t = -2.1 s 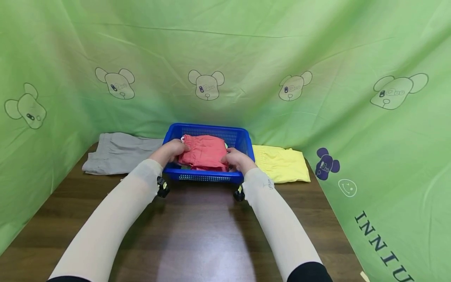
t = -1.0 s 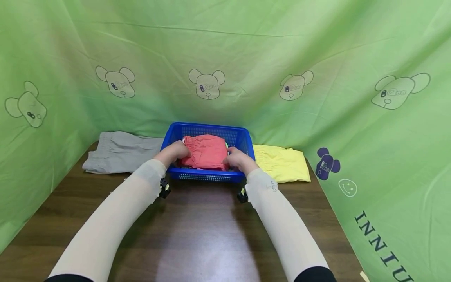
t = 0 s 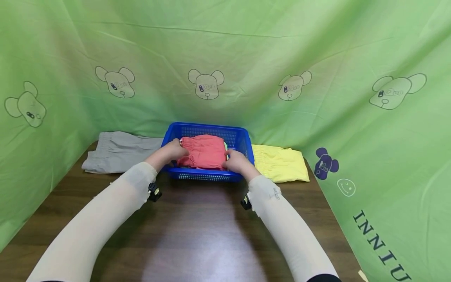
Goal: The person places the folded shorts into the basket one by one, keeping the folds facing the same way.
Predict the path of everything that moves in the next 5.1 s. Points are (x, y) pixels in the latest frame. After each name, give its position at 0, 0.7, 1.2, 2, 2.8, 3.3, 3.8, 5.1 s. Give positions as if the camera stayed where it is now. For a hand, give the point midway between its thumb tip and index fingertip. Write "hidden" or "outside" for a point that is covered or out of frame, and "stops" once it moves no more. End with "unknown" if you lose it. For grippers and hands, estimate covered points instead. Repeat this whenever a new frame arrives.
left hand: (186, 147) (190, 147) (187, 147) (198, 152) (207, 163) (213, 180) (215, 189) (269, 205)
right hand: (228, 159) (228, 162) (230, 161) (230, 161) (233, 163) (238, 165) (249, 165) (280, 162)

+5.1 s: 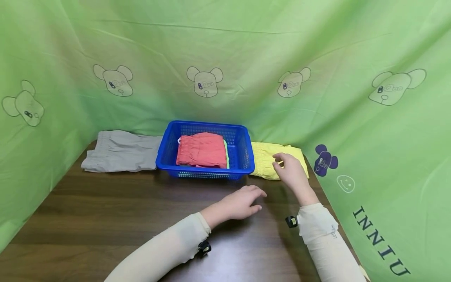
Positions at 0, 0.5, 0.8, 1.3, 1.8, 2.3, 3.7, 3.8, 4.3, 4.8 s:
folded yellow shorts: (276, 160) (276, 160) (276, 160) (276, 160) (275, 160) (275, 161) (277, 169) (277, 170) (277, 175) (278, 180)
left hand: (268, 203) (279, 195) (280, 188) (275, 181) (273, 178) (271, 179) (273, 190) (273, 192) (273, 195) (276, 203)
right hand: (280, 159) (288, 162) (293, 165) (298, 166) (295, 166) (292, 169) (294, 178) (295, 179) (297, 185) (299, 190)

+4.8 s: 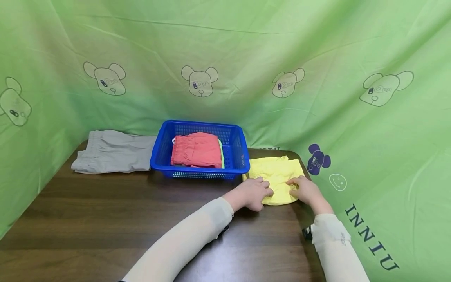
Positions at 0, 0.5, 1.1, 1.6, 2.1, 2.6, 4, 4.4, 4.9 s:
folded yellow shorts: (273, 179) (273, 185) (271, 190) (268, 193) (261, 195) (254, 197) (238, 202) (233, 204) (227, 205)
left hand: (272, 202) (274, 212) (277, 222) (276, 226) (269, 227) (258, 229) (230, 229) (222, 230) (212, 231)
right hand: (294, 189) (295, 193) (296, 197) (292, 199) (286, 201) (279, 204) (263, 212) (257, 214) (250, 216)

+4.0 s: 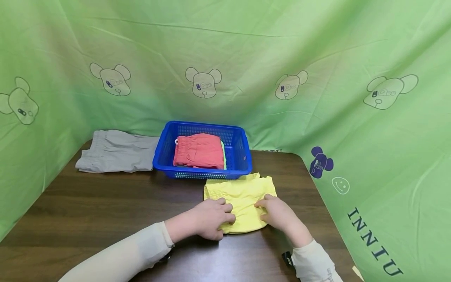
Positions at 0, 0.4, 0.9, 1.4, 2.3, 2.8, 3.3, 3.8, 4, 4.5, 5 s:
folded yellow shorts: (240, 204) (234, 205) (228, 206) (220, 207) (207, 207) stops
left hand: (231, 230) (223, 231) (213, 232) (200, 232) (188, 228) (186, 225) (190, 219) (190, 219) (191, 218) (191, 212) (182, 205)
right hand: (265, 214) (259, 215) (251, 218) (240, 220) (227, 222) (225, 222) (225, 221) (225, 219) (225, 218) (228, 209) (236, 199)

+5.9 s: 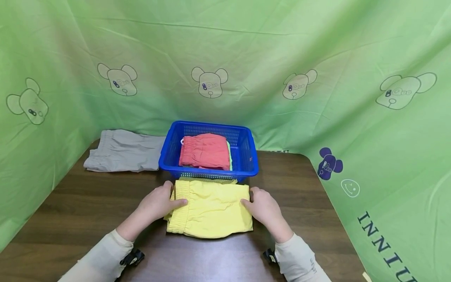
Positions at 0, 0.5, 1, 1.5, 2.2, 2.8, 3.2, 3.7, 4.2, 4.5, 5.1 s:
left hand: (182, 196) (183, 194) (183, 197) (184, 202) (187, 196) (186, 194) (187, 194) (184, 193) (182, 190) (182, 187) (181, 177)
right hand: (251, 198) (249, 204) (248, 206) (246, 205) (241, 201) (238, 202) (237, 202) (238, 205) (240, 204) (241, 203) (244, 195)

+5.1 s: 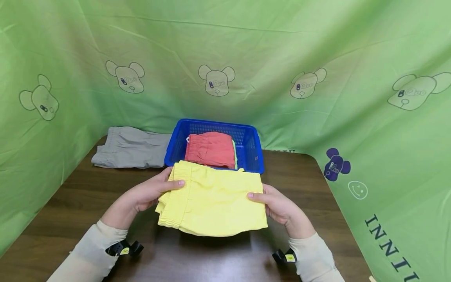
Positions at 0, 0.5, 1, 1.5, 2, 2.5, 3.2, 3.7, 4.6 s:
folded yellow shorts: (214, 199) (215, 189) (214, 176) (216, 168) (216, 160) (216, 152) (216, 145) (216, 138) (214, 138)
left hand: (186, 175) (185, 168) (184, 160) (188, 153) (189, 145) (195, 140) (197, 135) (197, 127) (194, 128)
right hand: (249, 195) (251, 182) (251, 171) (252, 164) (253, 157) (252, 149) (249, 143) (248, 139) (244, 140)

